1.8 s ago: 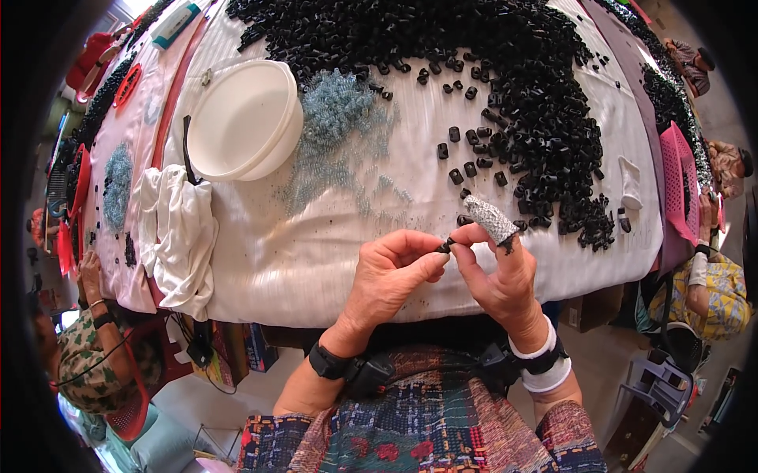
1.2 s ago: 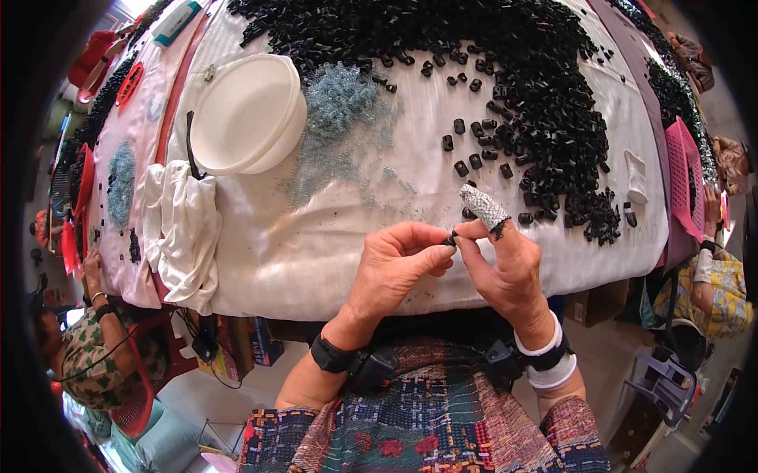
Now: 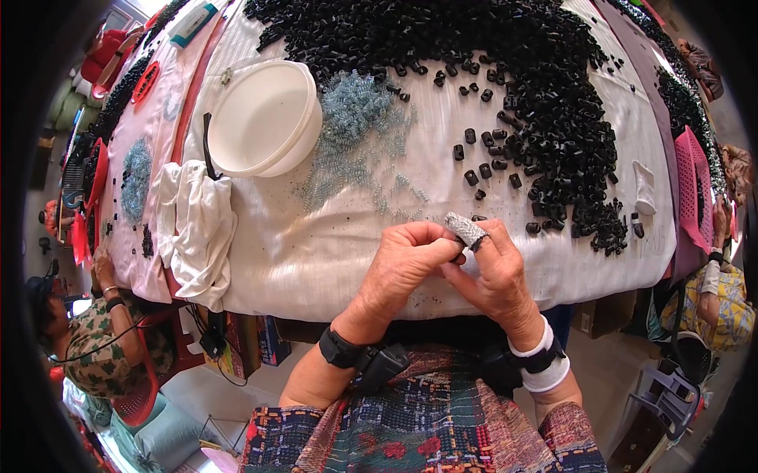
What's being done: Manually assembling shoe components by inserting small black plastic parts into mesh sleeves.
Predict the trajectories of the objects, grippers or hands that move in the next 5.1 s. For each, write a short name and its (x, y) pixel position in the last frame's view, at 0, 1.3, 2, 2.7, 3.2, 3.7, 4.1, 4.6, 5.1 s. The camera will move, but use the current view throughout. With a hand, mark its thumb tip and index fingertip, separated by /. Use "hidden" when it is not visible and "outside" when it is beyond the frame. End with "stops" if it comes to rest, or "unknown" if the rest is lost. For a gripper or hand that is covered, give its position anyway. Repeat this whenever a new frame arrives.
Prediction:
black plastic housing: (458, 257) (462, 243) (461, 241) (461, 242) (458, 251) (459, 253) (459, 254) (459, 258) (459, 251)
right hand: (452, 260)/(459, 229) (457, 257)/(466, 234) (455, 255)/(465, 230) (450, 257)/(466, 240) (450, 258)/(471, 256) (445, 260)/(473, 262) (450, 261)/(474, 264) (452, 261)/(474, 264) (454, 257)/(473, 258)

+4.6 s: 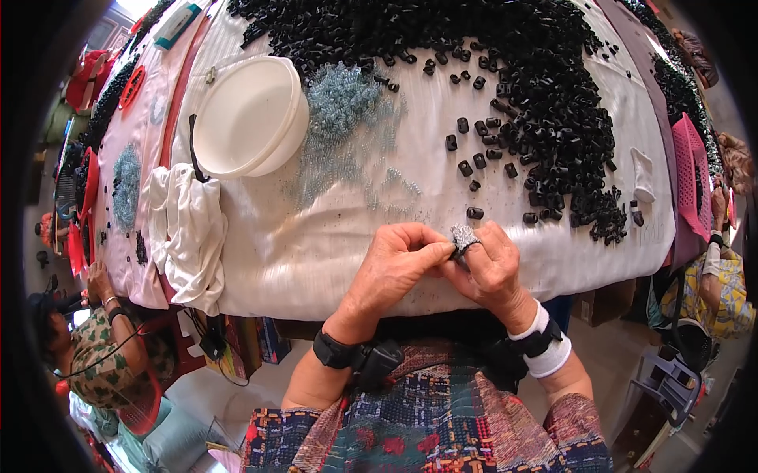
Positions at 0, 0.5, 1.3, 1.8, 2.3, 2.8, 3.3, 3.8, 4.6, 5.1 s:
black plastic housing: (455, 251) (454, 243) (259, 116) (278, 126) stops
black plastic housing: (475, 213) (475, 213) (475, 213) (475, 213) (462, 226) (449, 240) (408, 233) (413, 221) (424, 221) (412, 224)
left hand: (447, 244)/(451, 249) (448, 242)/(451, 243) (238, 121)/(264, 127) (373, 209)/(384, 205) (428, 235)/(432, 230) (429, 227)/(435, 222) (393, 216)/(403, 214) (398, 210)/(406, 203) (408, 212)/(415, 206) (393, 214)/(401, 207)
right hand: (448, 254)/(471, 256) (450, 250)/(470, 251) (464, 240)/(469, 213) (517, 195)/(519, 169) (474, 222)/(469, 195) (447, 249)/(452, 218) (529, 218)/(535, 208) (537, 212)/(541, 192) (533, 213)/(541, 193) (594, 258)/(603, 236)

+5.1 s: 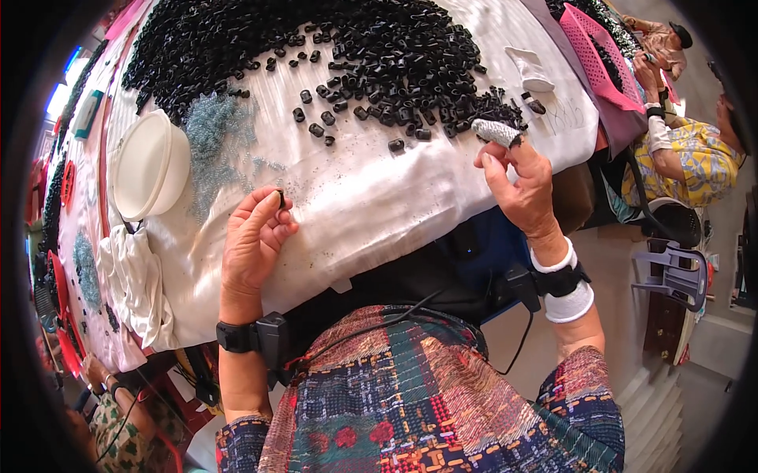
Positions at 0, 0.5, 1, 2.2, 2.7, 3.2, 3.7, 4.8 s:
black plastic housing: (281, 197) (279, 200) (282, 197) (318, 191) (292, 191) (265, 192) (183, 197) (228, 215)
bunch of tiny translucent blue rings: (219, 174) (219, 174) (219, 174) (219, 174) (219, 174) (219, 174) (219, 174) (250, 178)
left hand: (268, 197)/(276, 190) (267, 198)/(275, 190) (272, 198)/(278, 187) (327, 188)/(325, 187) (325, 191)/(322, 188) (271, 196)/(273, 189) (191, 201)/(188, 193) (235, 219)/(232, 213)
right hand: (487, 159)/(483, 132) (445, 174)/(434, 164) (434, 179)/(440, 177) (426, 161)/(445, 152) (426, 163)/(442, 154) (413, 174)/(428, 166) (261, 165)/(246, 153) (292, 214)/(285, 208)

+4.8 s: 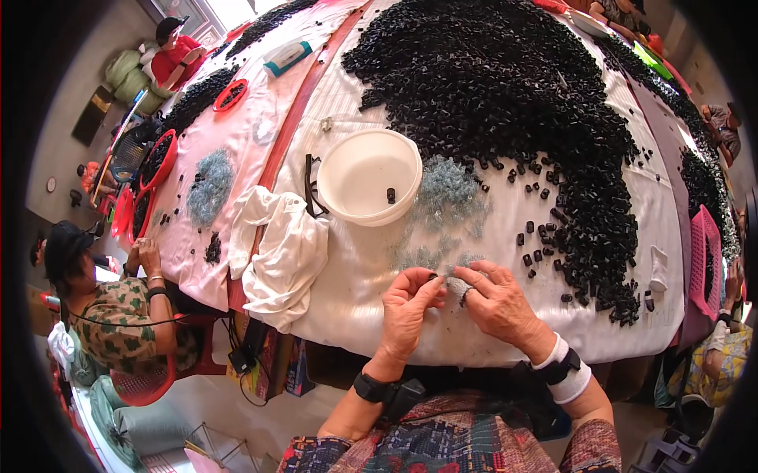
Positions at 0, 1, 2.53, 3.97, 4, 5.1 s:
black plastic housing: (435, 277) (442, 297) (479, 304) stops
left hand: (433, 282)/(432, 274) (444, 299)/(445, 294) (478, 308)/(480, 301) (483, 312)/(482, 306) (486, 313)/(485, 306) (480, 313)/(479, 302)
right hand: (475, 304)/(473, 297) (484, 324)/(480, 308) (517, 289)/(517, 264) (541, 294)/(540, 270) (540, 295)/(539, 272) (538, 296)/(541, 278)

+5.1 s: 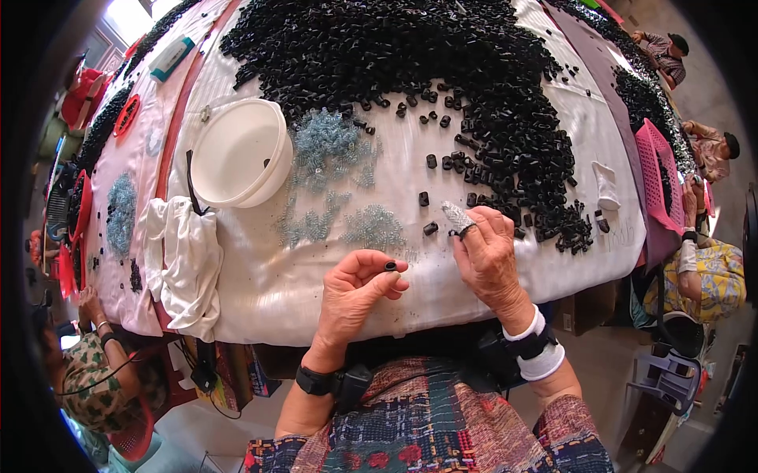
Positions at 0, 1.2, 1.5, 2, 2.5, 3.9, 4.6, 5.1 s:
black plastic housing: (390, 266) (410, 267) (409, 269) (412, 263) (413, 264) (403, 264) (394, 266) (402, 263)
left hand: (392, 274)/(390, 261) (412, 276)/(407, 262) (410, 277)/(406, 265) (413, 272)/(411, 256) (412, 274)/(412, 256) (401, 274)/(401, 259) stops
right hand: (461, 240)/(459, 219) (430, 275)/(428, 264) (427, 280)/(424, 268) (423, 261)/(424, 235) (433, 264)/(427, 247) (462, 244)/(462, 232) (416, 280)/(412, 263) (421, 261)/(418, 243)

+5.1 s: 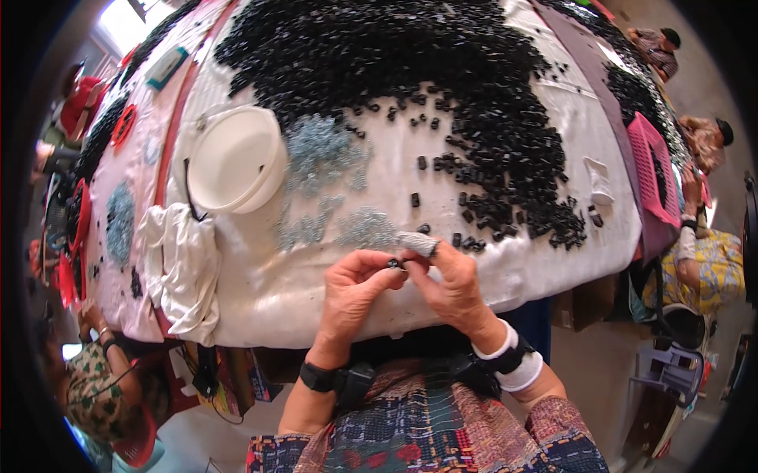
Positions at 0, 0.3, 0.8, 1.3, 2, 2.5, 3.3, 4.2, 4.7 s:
left hand: (392, 271)/(390, 259) (397, 275)/(396, 262) (404, 277)/(402, 263) (407, 278)/(405, 265) (401, 266)/(403, 259) (402, 261)/(403, 261) (395, 256)/(399, 258) stops

